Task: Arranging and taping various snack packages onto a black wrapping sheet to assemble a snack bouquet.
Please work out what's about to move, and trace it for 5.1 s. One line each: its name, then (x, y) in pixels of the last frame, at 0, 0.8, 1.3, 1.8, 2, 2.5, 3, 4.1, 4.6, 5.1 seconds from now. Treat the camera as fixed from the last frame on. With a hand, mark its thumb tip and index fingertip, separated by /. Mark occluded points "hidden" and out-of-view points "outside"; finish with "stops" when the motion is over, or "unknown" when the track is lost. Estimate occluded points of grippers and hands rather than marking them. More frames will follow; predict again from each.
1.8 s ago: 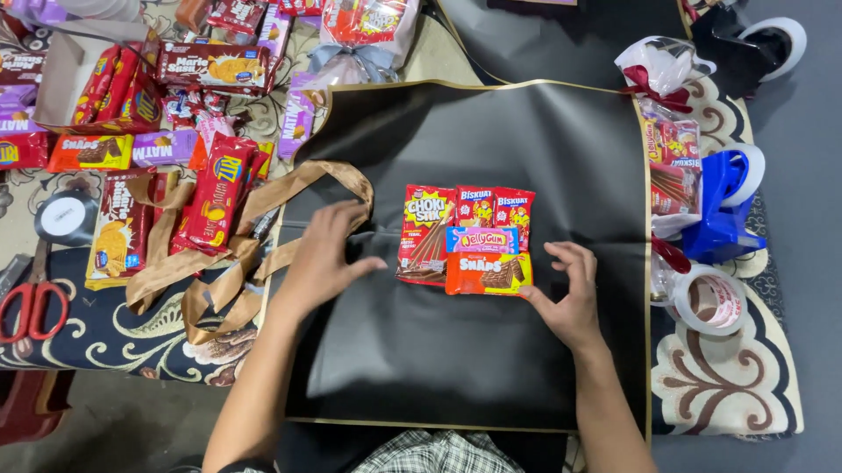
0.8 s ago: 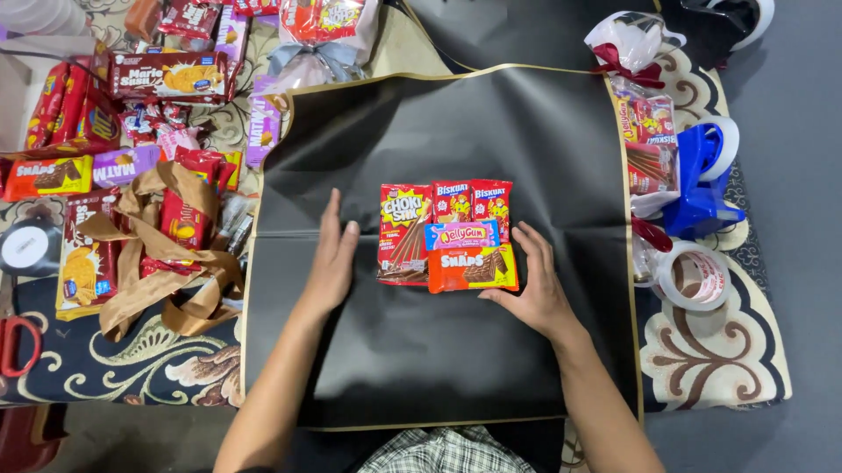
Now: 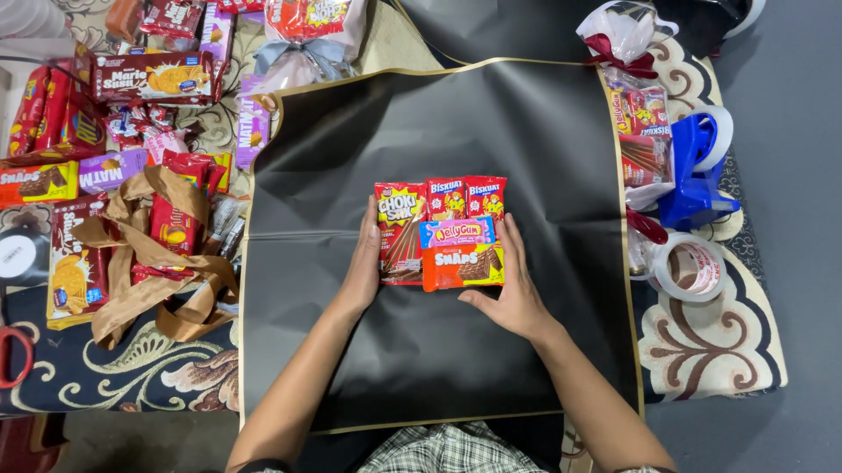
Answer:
left hand: (375, 227)/(373, 196) (449, 301)/(418, 215) (466, 289)/(495, 264) (468, 290)/(494, 262) (464, 283)/(490, 263) (464, 282)/(491, 264) (470, 305)/(491, 261) (409, 274)/(373, 205) (411, 275)/(373, 204) (364, 240)/(348, 207)
right hand: (460, 295)/(500, 223) (485, 279)/(517, 221) (478, 187)/(475, 173) (462, 187)/(455, 170) (458, 195)/(454, 183) (460, 196)/(451, 183) (466, 194)/(456, 183) (486, 293)/(494, 228) (480, 297)/(501, 225) (621, 244)/(629, 228)

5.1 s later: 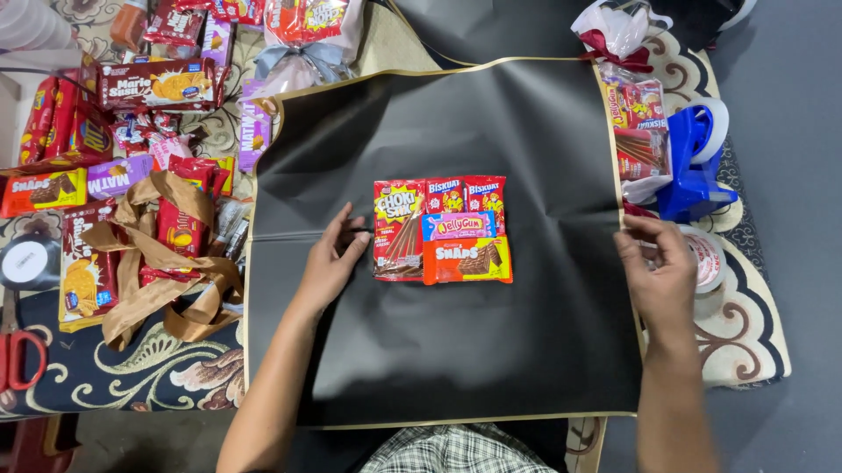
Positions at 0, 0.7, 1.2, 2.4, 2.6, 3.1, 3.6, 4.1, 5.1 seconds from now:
strip of clear tape: hidden hidden (718, 183) (707, 285) (702, 286) (595, 232) (440, 220) (404, 233) (446, 237)
left hand: (365, 238)/(348, 205) (384, 230)/(383, 204) (656, 255)/(673, 246) (713, 217)/(704, 218) (699, 212)/(694, 217) (524, 182)/(538, 170) (359, 196)/(367, 180) (394, 155)/(395, 155) (445, 162)/(448, 166)
right hand: (619, 235)/(626, 220) (712, 175)/(707, 186) (725, 193)/(718, 202) (716, 355)/(708, 360) (709, 353)/(701, 360) (659, 300)/(654, 296) (518, 258)/(521, 246) (413, 313)/(413, 306) (449, 317)/(448, 311)

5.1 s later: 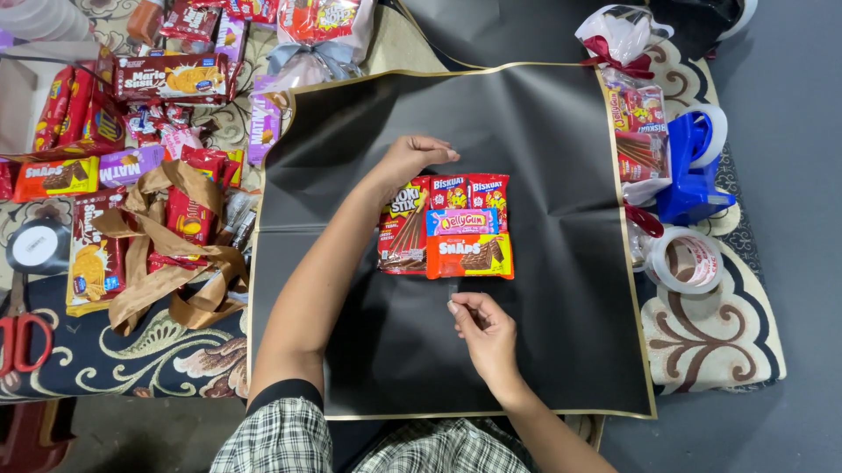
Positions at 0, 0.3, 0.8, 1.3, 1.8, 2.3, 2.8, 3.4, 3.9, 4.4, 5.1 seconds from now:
left hand: (453, 154)/(456, 158) (459, 160)/(456, 162) (454, 172)/(453, 171) (448, 184)/(450, 184) (451, 185)/(444, 185) (450, 182)/(440, 182) (449, 183)/(442, 182) (440, 179)/(443, 175) (454, 189)/(449, 189) (440, 178)/(441, 151) (440, 233)/(434, 189)
right hand: (453, 306)/(453, 300) (454, 305)/(453, 297) (452, 300)/(451, 291) (455, 287)/(450, 279) (456, 293)/(452, 285) (450, 265)/(448, 241) (434, 258)/(443, 226) (431, 258)/(441, 228) (435, 247)/(442, 211) (475, 231)/(475, 195) (451, 241)/(436, 211)

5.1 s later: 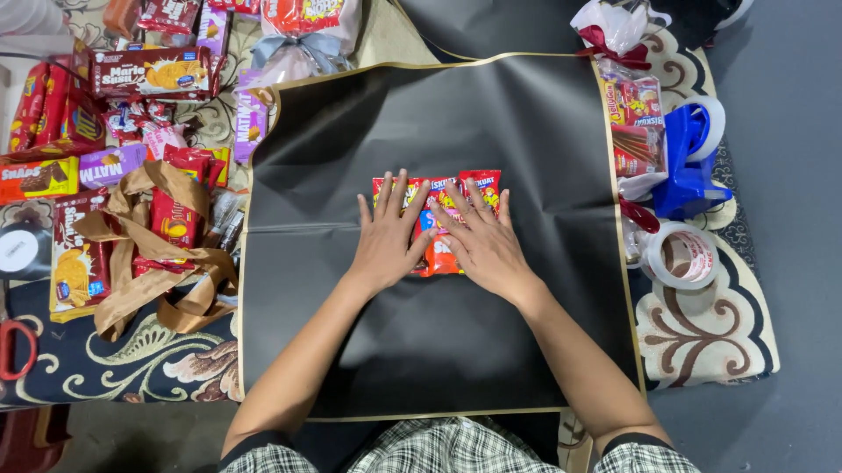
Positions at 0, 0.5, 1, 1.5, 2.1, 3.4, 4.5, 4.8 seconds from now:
strip of clear tape: hidden hidden hidden hidden hidden (719, 238) (728, 283) (594, 215)
left hand: (435, 231)/(428, 185) (438, 236)/(436, 190) (437, 239)/(445, 194) (415, 231)/(387, 177) (398, 218)/(376, 177) (707, 200)/(696, 206) (733, 186)/(729, 187) (500, 172)/(510, 156)
right hand: (446, 238)/(430, 208) (522, 203)/(517, 174) (477, 221)/(485, 192) (472, 215)/(475, 184) (721, 201)/(715, 194) (768, 265)/(759, 279) (731, 370)/(721, 371) (672, 280)/(662, 282)

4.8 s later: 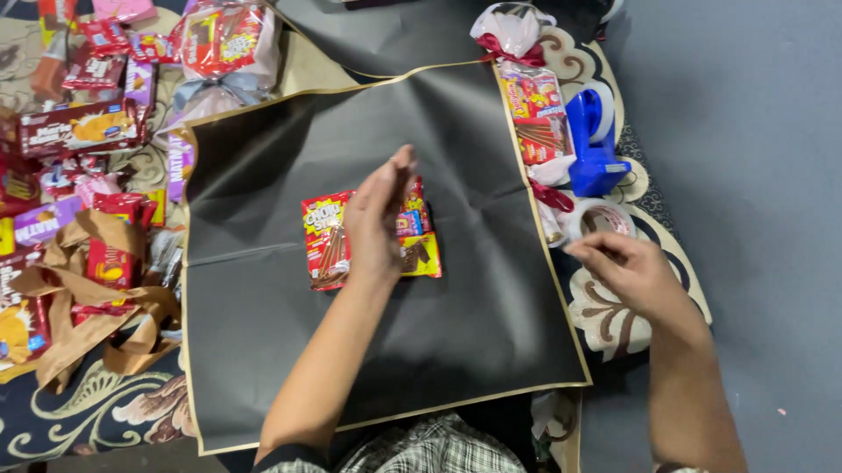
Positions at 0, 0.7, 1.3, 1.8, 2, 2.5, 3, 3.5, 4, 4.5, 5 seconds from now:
strip of clear tape: (489, 201) (349, 194) (356, 202) (344, 200) (344, 202) (346, 201) (352, 206) stops
left hand: (391, 173)/(403, 158) (250, 227)/(267, 199) (268, 235)/(278, 210) (281, 234)/(285, 205) (285, 236)/(292, 210) (269, 236)/(276, 208) (288, 228)/(285, 216) stops
right hand: (574, 251)/(569, 255) (438, 189)/(438, 193) (434, 193)/(434, 202) (403, 198)/(404, 200) (402, 201)/(402, 204) (418, 189)/(416, 196) (423, 190)/(424, 197) (423, 192)/(424, 199) (422, 187)/(423, 195) (426, 194)/(427, 196) (425, 200)/(429, 202)

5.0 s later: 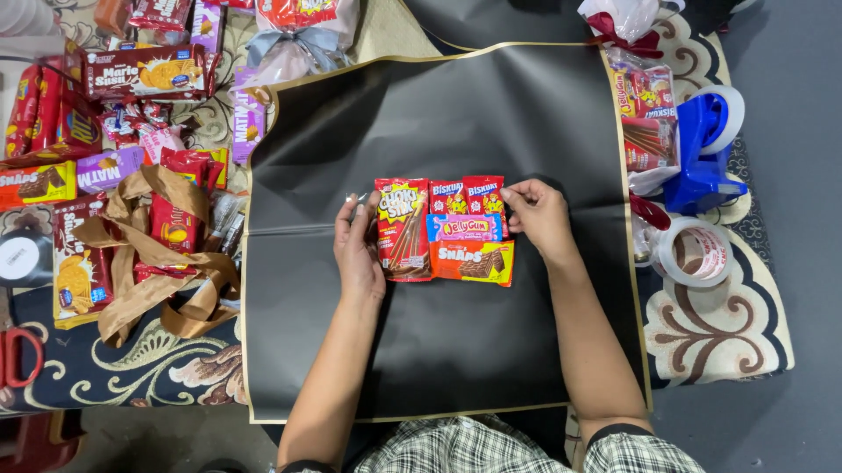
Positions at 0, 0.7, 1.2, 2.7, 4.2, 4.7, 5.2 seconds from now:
strip of clear tape: (429, 194) (437, 189) (412, 193) (379, 203) hidden hidden hidden
left hand: (363, 209)/(355, 195) (369, 212)/(357, 195) (367, 213)/(354, 194) (332, 216)/(338, 203) (410, 246)/(397, 207) (458, 268)/(456, 216) (461, 277)/(446, 205)
right hand: (505, 193)/(507, 194) (525, 182)/(529, 180) (447, 203)/(442, 190) (401, 236)/(404, 190) (475, 259)/(463, 240) (495, 288)/(514, 238) (503, 277)/(510, 238)

